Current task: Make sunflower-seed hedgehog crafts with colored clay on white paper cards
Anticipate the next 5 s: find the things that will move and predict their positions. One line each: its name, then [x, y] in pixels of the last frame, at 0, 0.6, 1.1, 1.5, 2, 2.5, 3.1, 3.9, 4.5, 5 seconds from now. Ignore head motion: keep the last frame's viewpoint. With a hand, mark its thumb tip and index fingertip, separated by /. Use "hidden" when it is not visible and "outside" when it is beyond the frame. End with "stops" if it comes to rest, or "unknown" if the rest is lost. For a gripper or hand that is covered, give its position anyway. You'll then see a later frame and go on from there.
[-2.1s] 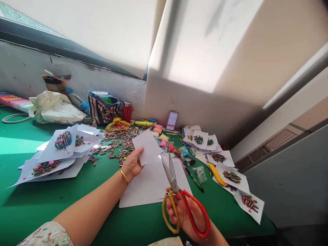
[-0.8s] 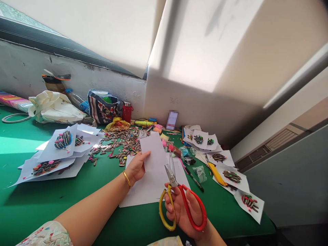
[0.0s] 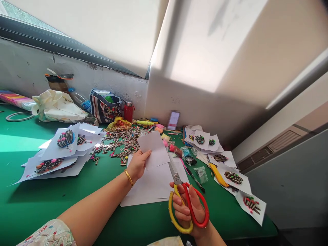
scissors with red and yellow handles: [180, 187] [180, 184] [180, 184] [181, 182] [182, 182] [183, 181] [190, 177] [212, 191] [215, 182] [215, 182]
small white paper card: [154, 150] [160, 157] [161, 158] [163, 161] [165, 164] [166, 165] [165, 166] [165, 163] [163, 163] [166, 167]
left hand: [153, 150]/[152, 147] [159, 156]/[159, 153] [159, 157]/[159, 154] [161, 159]/[161, 157] [164, 163]/[163, 161] [164, 163]/[163, 162] [164, 165]/[164, 163] [163, 163]/[163, 160] [157, 153]/[156, 151] [159, 160]/[160, 160]
right hand: [189, 185]/[173, 184] [194, 182]/[172, 182] [194, 182]/[173, 181] [192, 181]/[176, 183] [196, 178]/[180, 186] [193, 179]/[182, 185] [196, 175]/[184, 176] [206, 172]/[204, 170] [170, 155]/[167, 157] [167, 164]/[164, 165]

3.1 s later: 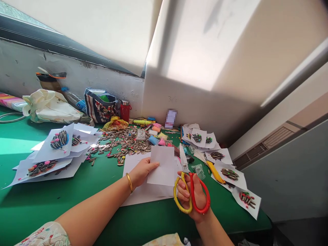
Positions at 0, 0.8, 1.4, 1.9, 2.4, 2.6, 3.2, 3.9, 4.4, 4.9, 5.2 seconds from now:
scissors with red and yellow handles: [187, 176] [209, 188] [212, 180] stops
small white paper card: [162, 165] [161, 162] [160, 162] [164, 165] [165, 165] [165, 165] [161, 172] stops
black pen: [194, 178] [194, 178] [194, 178] [194, 178] hidden hidden hidden hidden hidden hidden [186, 161]
small green clay ball: hidden hidden hidden hidden hidden hidden hidden [180, 160] [167, 155] stops
left hand: [162, 164]/[161, 162] [160, 162]/[160, 159] [154, 152]/[154, 150] [156, 159]/[157, 160] [151, 157]/[152, 159] [149, 158]/[151, 161] [151, 168]/[151, 162] [150, 166]/[148, 166] [150, 165]/[149, 166] [150, 163]/[150, 163] [150, 163]/[150, 163]
right hand: [193, 173]/[181, 174] [203, 170]/[201, 168] [168, 154]/[165, 156] [164, 163]/[161, 164] [169, 160]/[167, 162] [171, 161]/[169, 162] [166, 165]/[164, 166] [179, 164]/[177, 162] [170, 155]/[169, 153] [186, 167]/[184, 166] [187, 163]/[185, 163]

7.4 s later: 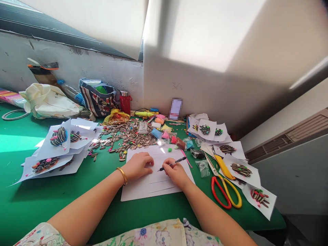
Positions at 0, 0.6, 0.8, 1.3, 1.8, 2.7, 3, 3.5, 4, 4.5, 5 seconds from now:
black pen: [173, 163] [173, 163] [174, 164] [170, 171] [169, 173] [170, 171] [170, 170] [169, 173] [169, 173] [175, 168] [171, 169]
right hand: [164, 164]/[164, 168] [164, 165]/[164, 167] [164, 164]/[164, 166] [160, 171]/[158, 171] [160, 173]/[158, 174] [162, 170]/[160, 171] [162, 168]/[160, 169] [160, 173]/[157, 174] [161, 173]/[158, 175] [166, 168]/[165, 171] [163, 168]/[160, 168]

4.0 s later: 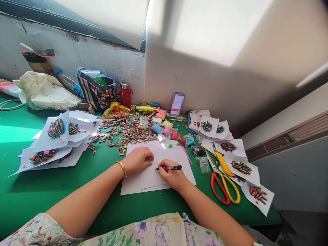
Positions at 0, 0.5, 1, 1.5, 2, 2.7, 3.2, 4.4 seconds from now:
black pen: [169, 168] [175, 164] [171, 165] [173, 164] [174, 164] [172, 164] [174, 161] [177, 168]
right hand: [161, 168]/[158, 170] [166, 164]/[166, 166] [163, 163]/[160, 163] [165, 162]/[163, 164] [166, 165]/[164, 167] [163, 163]/[160, 163] [168, 158]/[165, 158] [167, 167]/[165, 168]

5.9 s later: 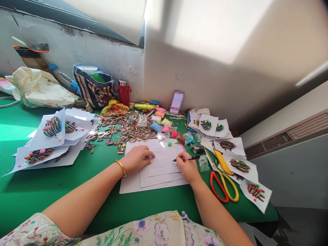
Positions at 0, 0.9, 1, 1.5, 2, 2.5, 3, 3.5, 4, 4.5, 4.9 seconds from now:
black pen: [186, 159] [175, 166] [174, 166] [172, 165] [172, 165] [171, 167] [173, 166] [178, 161] [174, 162] [178, 164] [177, 164]
right hand: [178, 158]/[178, 161] [166, 165]/[164, 167] [166, 165]/[164, 168] [163, 163]/[162, 164] [163, 164]/[161, 165] [162, 167]/[160, 169] [163, 166]/[161, 167] [168, 158]/[167, 160] [166, 160]/[164, 161] [169, 164]/[169, 167] [169, 164]/[169, 167]

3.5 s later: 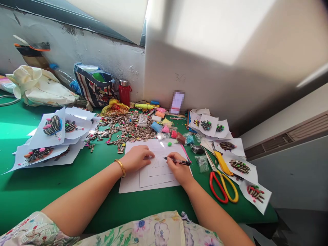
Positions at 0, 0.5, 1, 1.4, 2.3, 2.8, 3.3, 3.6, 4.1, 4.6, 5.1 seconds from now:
right hand: [168, 158]/[167, 160] [166, 160]/[164, 161] [169, 164]/[169, 167] [168, 164]/[168, 167] [169, 165]/[169, 167] [170, 164]/[170, 166] [170, 164]/[170, 167] [175, 161]/[175, 164] stops

